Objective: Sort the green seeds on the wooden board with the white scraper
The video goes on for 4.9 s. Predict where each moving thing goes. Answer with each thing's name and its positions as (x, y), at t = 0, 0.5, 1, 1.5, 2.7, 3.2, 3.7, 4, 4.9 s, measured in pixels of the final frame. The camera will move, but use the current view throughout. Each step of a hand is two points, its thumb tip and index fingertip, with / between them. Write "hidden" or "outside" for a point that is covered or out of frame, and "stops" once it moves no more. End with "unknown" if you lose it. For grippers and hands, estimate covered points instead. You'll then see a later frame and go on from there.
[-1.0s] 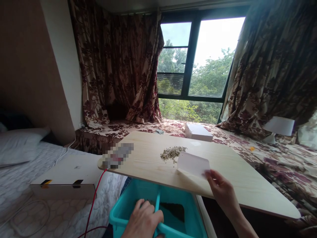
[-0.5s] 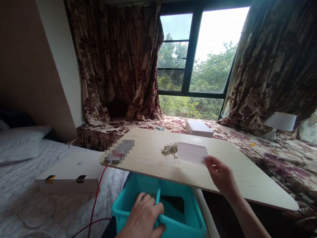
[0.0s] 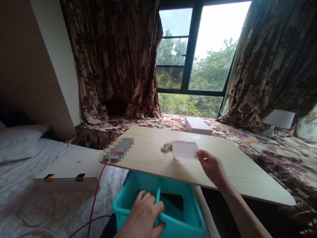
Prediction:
white plastic scraper: (186, 150) (192, 158) (188, 155) (189, 157) (194, 151) (192, 150) (191, 151) stops
teal two-compartment bin: (158, 202) (157, 202) (154, 200) (150, 200) (159, 201) (160, 203) stops
left hand: (159, 223)/(159, 220) (158, 219)/(159, 216) (156, 214)/(156, 214) (150, 210)/(152, 211) (159, 220)/(159, 216) (160, 226)/(160, 221) (161, 227)/(161, 220) (160, 225)/(161, 219) (160, 224)/(161, 220)
right hand: (200, 154)/(196, 154) (206, 163)/(202, 162) (199, 161)/(197, 160) (201, 164)/(199, 163) (206, 158)/(203, 157) (203, 155)/(200, 155) (202, 157)/(199, 156) (204, 158)/(200, 157) (204, 159)/(201, 158)

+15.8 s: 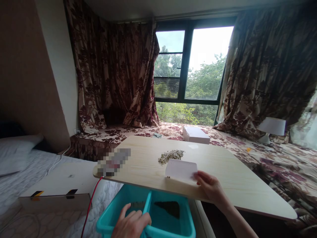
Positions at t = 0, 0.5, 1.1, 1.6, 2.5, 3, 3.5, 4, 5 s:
white plastic scraper: (181, 171) (188, 176) (189, 159) (185, 160) (185, 158) (183, 159) (184, 159) (186, 161) (185, 164)
teal two-compartment bin: (151, 216) (152, 216) (175, 223) (177, 222) (177, 222) (176, 221) (176, 221) (177, 223) (155, 215)
right hand: (194, 175)/(192, 176) (205, 183)/(204, 181) (201, 164)/(197, 163) (196, 164)/(192, 163) (196, 164)/(191, 162) (194, 163)/(190, 162) (195, 163)/(191, 161) (197, 167)/(193, 165) (198, 169)/(194, 168)

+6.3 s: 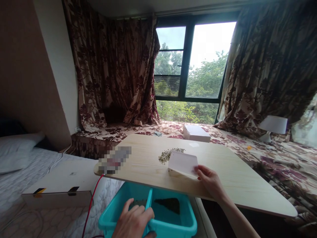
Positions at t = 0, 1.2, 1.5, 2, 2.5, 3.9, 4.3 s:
white plastic scraper: (183, 164) (185, 162) (183, 162) (178, 159) (177, 158) (181, 168) (194, 156)
teal two-compartment bin: (148, 211) (145, 211) (146, 211) (145, 211) (142, 209) (143, 212) (181, 219)
left hand: (146, 229)/(151, 222) (141, 230)/(147, 223) (142, 231)/(148, 224) (141, 230)/(147, 223) (138, 229)/(145, 221) (142, 229)/(146, 224) (178, 233)/(178, 235)
right hand: (195, 167)/(192, 168) (196, 167)/(192, 167) (194, 166)/(190, 166) (189, 161)/(185, 162) (188, 161)/(185, 161) (196, 172)/(193, 173) (206, 162)/(202, 161)

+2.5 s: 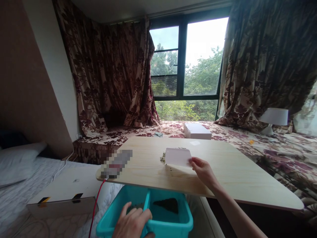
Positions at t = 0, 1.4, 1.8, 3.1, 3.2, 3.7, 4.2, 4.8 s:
white plastic scraper: (178, 157) (183, 168) (195, 154) (185, 168) (185, 171) (190, 158) (186, 158) (182, 158)
teal two-compartment bin: (146, 212) (147, 215) (186, 220) (185, 217) (185, 217) stops
left hand: (143, 232)/(150, 224) (147, 232)/(151, 227) (184, 234)/(184, 237) (180, 223)/(181, 235) (181, 223)/(181, 234) (183, 226)/(180, 235) (183, 229)/(179, 237) (182, 230)/(179, 237)
right hand: (189, 160)/(186, 161) (197, 170)/(194, 172) (207, 159)/(203, 159) (198, 171)/(195, 171) (198, 174)/(196, 175) (201, 164)/(197, 164) (196, 160)/(192, 160) (193, 161)/(190, 161)

